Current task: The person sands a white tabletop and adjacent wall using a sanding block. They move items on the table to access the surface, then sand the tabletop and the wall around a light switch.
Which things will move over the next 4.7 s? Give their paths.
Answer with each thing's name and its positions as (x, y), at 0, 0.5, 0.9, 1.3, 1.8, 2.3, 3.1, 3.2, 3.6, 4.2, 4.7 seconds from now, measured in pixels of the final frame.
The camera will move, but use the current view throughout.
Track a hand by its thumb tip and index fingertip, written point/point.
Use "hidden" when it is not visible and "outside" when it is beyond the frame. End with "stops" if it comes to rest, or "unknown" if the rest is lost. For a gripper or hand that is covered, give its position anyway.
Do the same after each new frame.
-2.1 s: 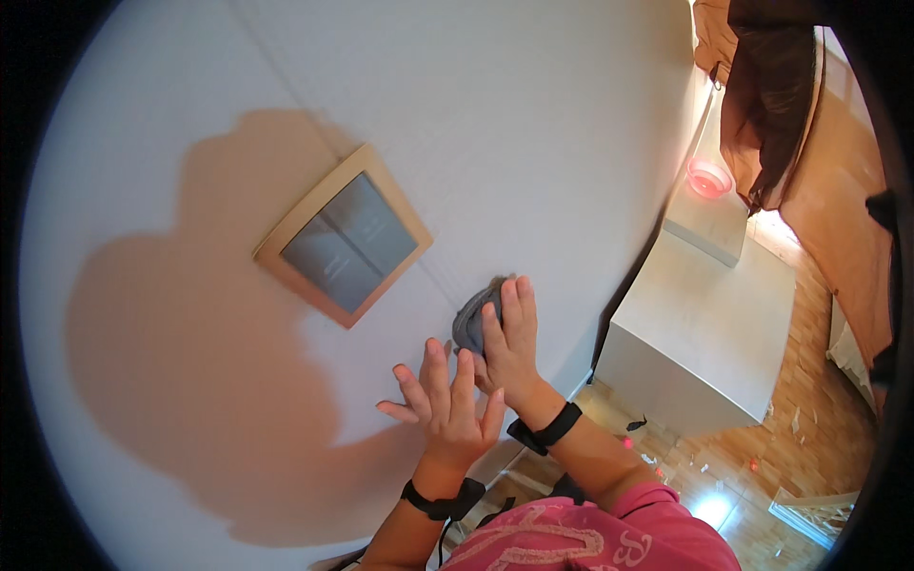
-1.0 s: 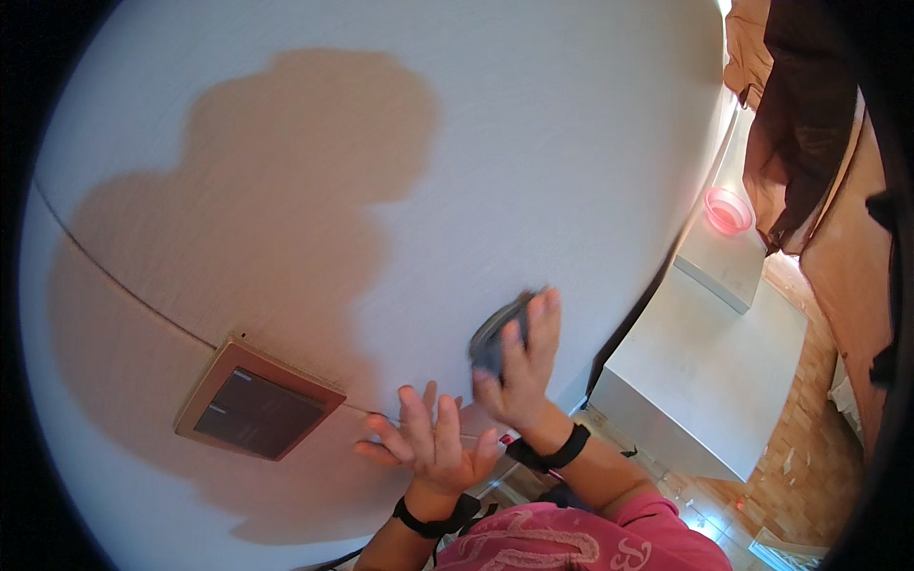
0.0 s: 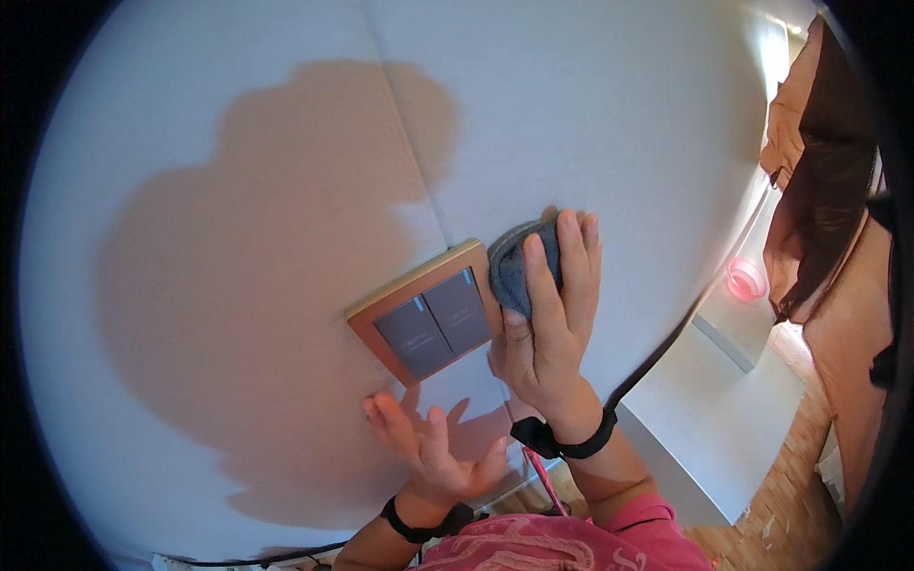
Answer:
gray folded cloth pad: (523, 267) (513, 261) (400, 301) (424, 364) (465, 381) (493, 363) (523, 345) (557, 323) (583, 334) (618, 312) (614, 298)
left hand: (501, 447)/(433, 400) (511, 429)/(449, 389) (495, 457)/(441, 400) (474, 494)/(405, 429) (484, 477)/(427, 426) (497, 448)/(447, 402) (541, 417)/(515, 376) (545, 412)/(523, 371) (566, 398)/(549, 355) (571, 387)/(561, 346) (597, 371)/(593, 333)
right hand: (506, 294)/(517, 240) (511, 290)/(504, 246) (397, 340)/(366, 302) (389, 391)/(377, 367) (436, 391)/(418, 397) (475, 373)/(470, 361) (495, 374)/(509, 338) (529, 350)/(555, 310) (559, 349)/(597, 316) (593, 322)/(633, 291) (583, 319)/(610, 285)

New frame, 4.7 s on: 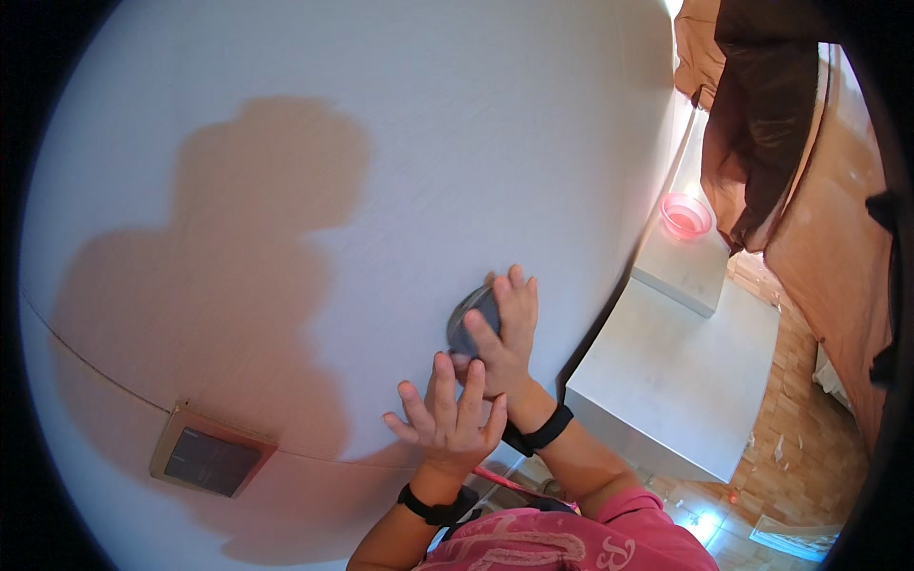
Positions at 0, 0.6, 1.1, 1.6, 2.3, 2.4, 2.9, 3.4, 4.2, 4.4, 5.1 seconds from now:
gray folded cloth pad: (476, 323) (404, 354) (504, 258) (543, 249) (542, 297) (551, 299) (515, 385) (482, 459) (441, 518) (420, 538) (413, 525)
pink-handled broom: (496, 480) (496, 480) (496, 480) (496, 480) (496, 480) (496, 480) (496, 480) (496, 480) (443, 522) (423, 544) outside
left hand: (494, 396)/(469, 362) (478, 430)/(409, 415) (485, 392)/(447, 351) (523, 377)/(505, 335) (519, 386)/(498, 343) (518, 396)/(499, 354) (498, 444)/(491, 409) (469, 485)/(469, 460) (443, 529)/(426, 506) (420, 545)/(403, 527) (372, 559)/(354, 548)
right hand: (448, 353)/(459, 314) (375, 393)/(352, 371) (474, 281)/(496, 228) (514, 268)/(538, 222) (520, 311)/(549, 272) (534, 311)/(561, 276) (509, 394)/(523, 366) (470, 475)/(484, 454) (441, 535)/(433, 511) (422, 553)/(411, 531) (401, 539)/(412, 516)

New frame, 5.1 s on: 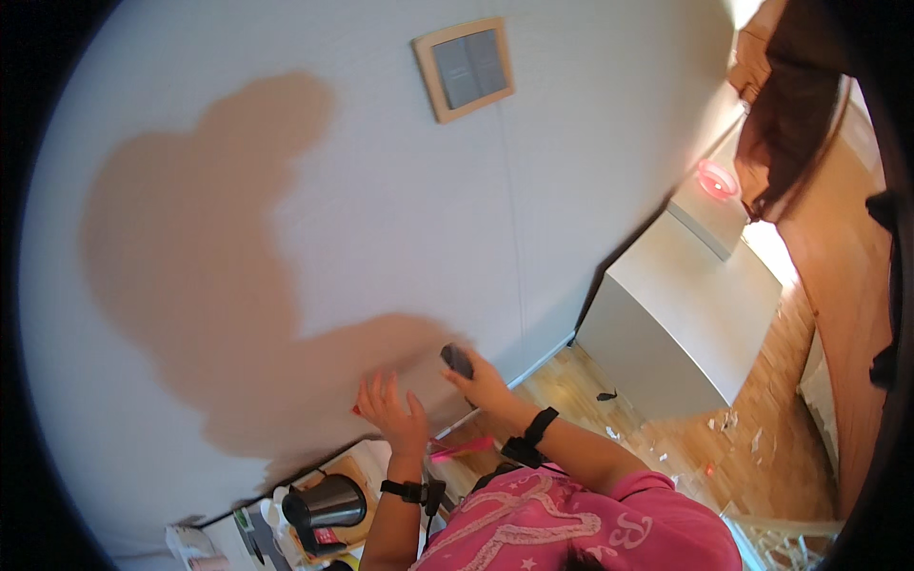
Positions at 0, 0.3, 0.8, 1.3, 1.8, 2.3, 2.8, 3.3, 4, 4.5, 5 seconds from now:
gray folded cloth pad: (457, 361) (539, 268) (542, 243) (544, 223) (574, 241) (600, 194) (596, 198) (626, 187) (644, 158) (658, 122) (647, 162)
pink-handled broom: (440, 453) (384, 407) (384, 407) (384, 407) (384, 407) (384, 407) (384, 407) hidden hidden hidden hidden
left hand: (406, 394)/(394, 373) (500, 329)/(499, 303) (516, 263)/(509, 236) (545, 255)/(540, 225) (544, 237)/(541, 212) (576, 218)/(572, 194) (588, 219)/(585, 193) (615, 205)/(609, 176) (632, 191)/(627, 165) (636, 178)/(628, 155) (638, 175)/(628, 152)
right hand: (443, 373)/(456, 354) (525, 269)/(559, 249) (527, 250)/(554, 224) (525, 230)/(551, 206) (566, 243)/(590, 232) (585, 199)/(608, 179) (578, 199)/(604, 181) (618, 188)/(638, 175) (636, 160)/(656, 145) (644, 127)/(657, 107) (632, 167)/(652, 150)

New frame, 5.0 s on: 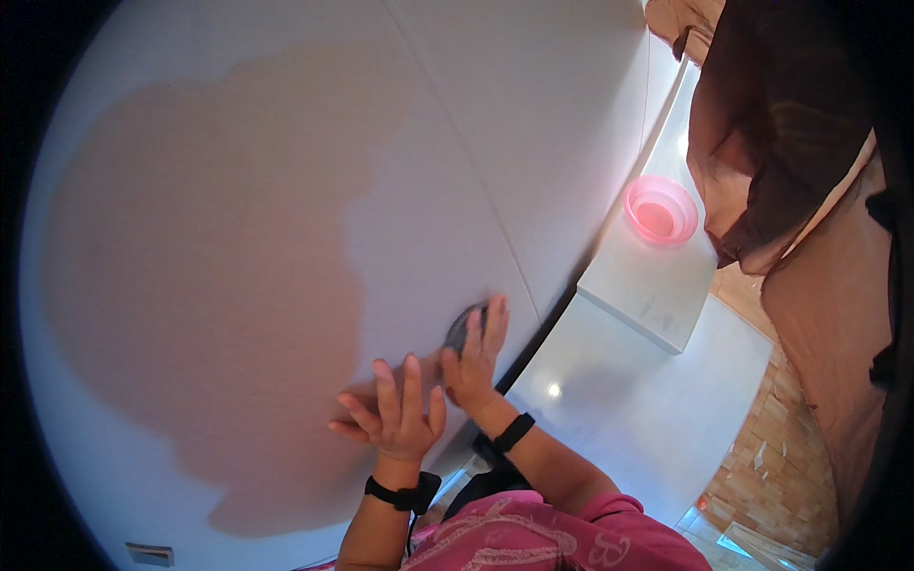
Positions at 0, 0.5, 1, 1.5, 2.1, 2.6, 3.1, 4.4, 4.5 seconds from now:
gray folded cloth pad: (467, 331) (513, 303) (492, 328) (491, 369) (496, 368) (511, 414) (535, 391) (576, 312) (577, 312)
left hand: (435, 390)/(406, 358) (467, 398)/(448, 365) (468, 408)/(444, 372) (477, 420)/(460, 386) (497, 424)/(486, 392) (513, 447)/(501, 413) (538, 415)/(532, 380) (586, 349)/(568, 308) (586, 350)/(567, 309)
right hand: (445, 346)/(471, 308) (502, 308)/(531, 277) (478, 339)/(505, 304) (479, 371)/(508, 348) (486, 378)/(500, 347) (490, 438)/(484, 410) (512, 406)/(514, 376) (566, 337)/(568, 312) (567, 337)/(569, 312)

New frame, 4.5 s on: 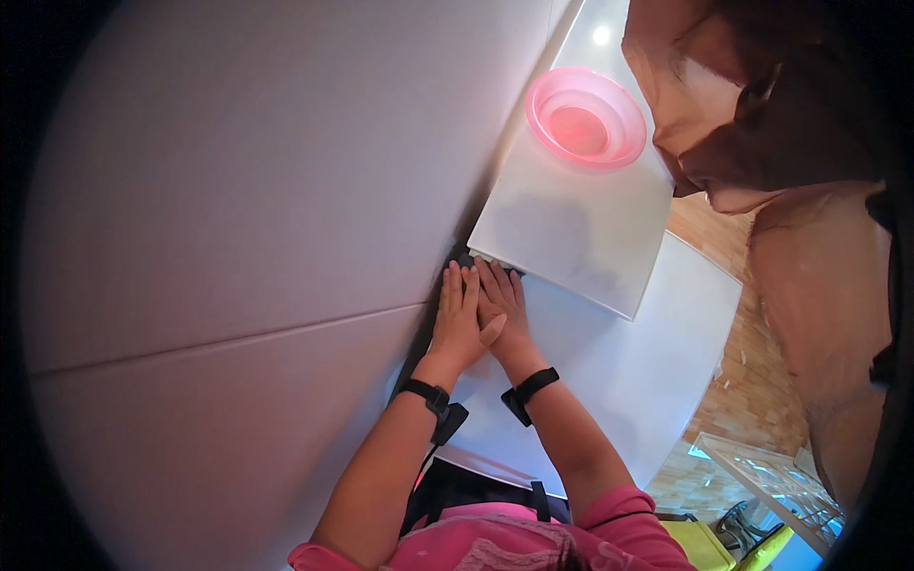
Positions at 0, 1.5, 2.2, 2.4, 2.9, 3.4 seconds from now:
gray folded cloth pad: (481, 270) (514, 370) (436, 415) (427, 418) (487, 444) (555, 466)
left hand: (501, 319)/(467, 268) (521, 416)/(502, 362) (446, 454)/(416, 414) (438, 454)/(408, 417) (491, 484)/(473, 444) unknown
right hand: (473, 306)/(470, 271) (496, 395)/(504, 367) (423, 439)/(421, 416) (422, 436)/(414, 418) (484, 460)/(477, 446) (549, 477)/(546, 468)

